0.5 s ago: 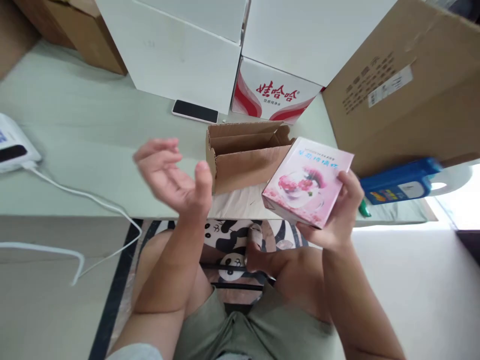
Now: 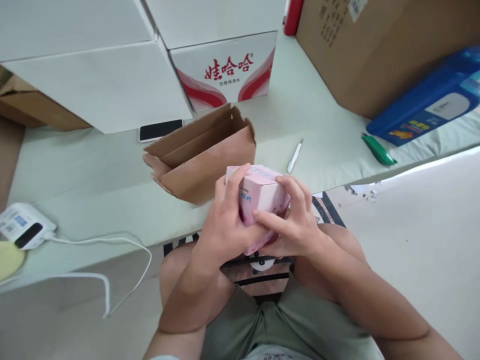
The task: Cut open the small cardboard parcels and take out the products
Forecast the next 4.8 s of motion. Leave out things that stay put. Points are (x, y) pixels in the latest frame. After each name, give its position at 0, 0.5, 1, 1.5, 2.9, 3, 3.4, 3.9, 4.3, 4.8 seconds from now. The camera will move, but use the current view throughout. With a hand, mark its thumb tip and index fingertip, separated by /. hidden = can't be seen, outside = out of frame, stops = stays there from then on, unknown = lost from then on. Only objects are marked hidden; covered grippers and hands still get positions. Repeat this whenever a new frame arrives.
small brown cardboard parcel: (203, 158) (203, 158) (203, 158) (203, 158) (203, 158) (203, 158) (218, 180) (262, 113) (288, 73) (279, 63)
pink product box: (259, 200) (258, 203) (264, 63) outside (262, 74) (262, 74) (262, 74) (262, 74) hidden hidden
left hand: (268, 213)/(248, 168) (238, 183)/(264, 164) (268, 111)/(234, 11) outside (268, 187)/(248, 188) (268, 189)/(249, 192) (265, 200)/(246, 206) (268, 199)/(248, 207) (269, 207)/(249, 211) (268, 209)/(245, 208)
right hand: (252, 231)/(253, 213) (284, 200)/(247, 182) (259, 86)/(260, 23) outside (263, 87)/(260, 88) (250, 88)/(249, 95) (253, 154)/(252, 150) unknown

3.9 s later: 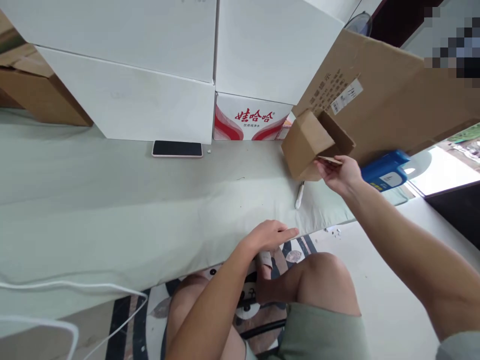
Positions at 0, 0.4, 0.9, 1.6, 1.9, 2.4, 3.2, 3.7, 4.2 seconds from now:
small brown cardboard parcel: (291, 156) (304, 134) (293, 124) stops
small brown cardboard parcel: (49, 93) (49, 93) (49, 93) (49, 93) (49, 93) (39, 96) (37, 100) (8, 120) (155, 196)
left hand: (300, 232)/(278, 238) (295, 240)/(275, 243) (294, 242)/(273, 239) (228, 217)/(211, 230) (203, 212)/(179, 223) (185, 214)/(161, 226) (204, 207)/(194, 215) (179, 205)/(157, 227) outside/(53, 275)

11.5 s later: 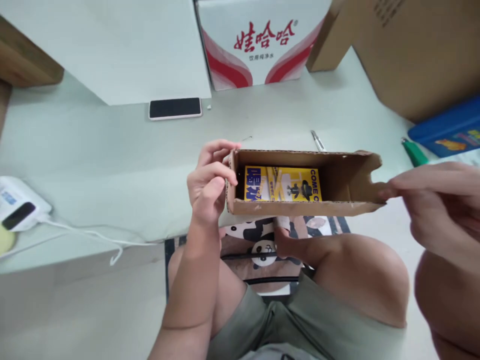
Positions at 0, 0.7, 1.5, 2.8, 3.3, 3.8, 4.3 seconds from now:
small brown cardboard parcel: (304, 183) (288, 188) (298, 192) (301, 182) (306, 183) (308, 183) (312, 180)
yellow product box: (282, 185) (269, 193) (257, 192) hidden (297, 181) (286, 184) (289, 183)
left hand: (225, 184)/(230, 190) (266, 229)/(246, 187) (276, 231)/(247, 187) (274, 222)/(246, 186) (277, 216)/(254, 187) (269, 214)/(246, 185) (278, 217)/(258, 185)
right hand: (391, 189)/(367, 179) (269, 206)/(246, 201) (266, 207)/(273, 212) unknown

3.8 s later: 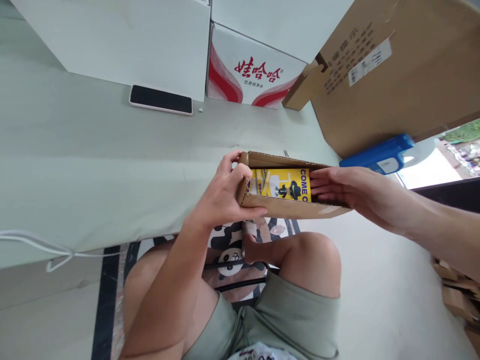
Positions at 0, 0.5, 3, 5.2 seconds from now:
small brown cardboard parcel: (294, 186) (297, 184) (205, 130) (205, 130)
yellow product box: (281, 185) (294, 181) (329, 269) hidden
left hand: (261, 211)/(248, 183) (268, 214)/(257, 185) (283, 261)/(293, 203) (277, 191)/(267, 199)
right hand: (315, 169)/(311, 179) (331, 188)/(309, 176) (374, 277)/(388, 266) unknown

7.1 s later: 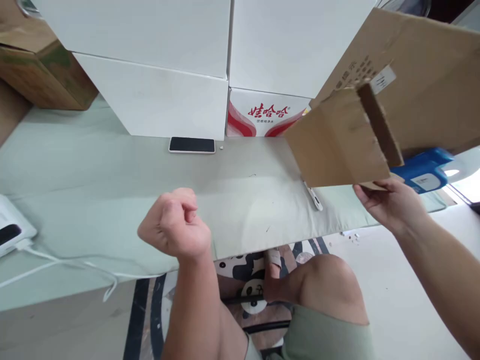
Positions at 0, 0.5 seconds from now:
left hand: (179, 202)/(195, 218) (204, 192)/(214, 206)

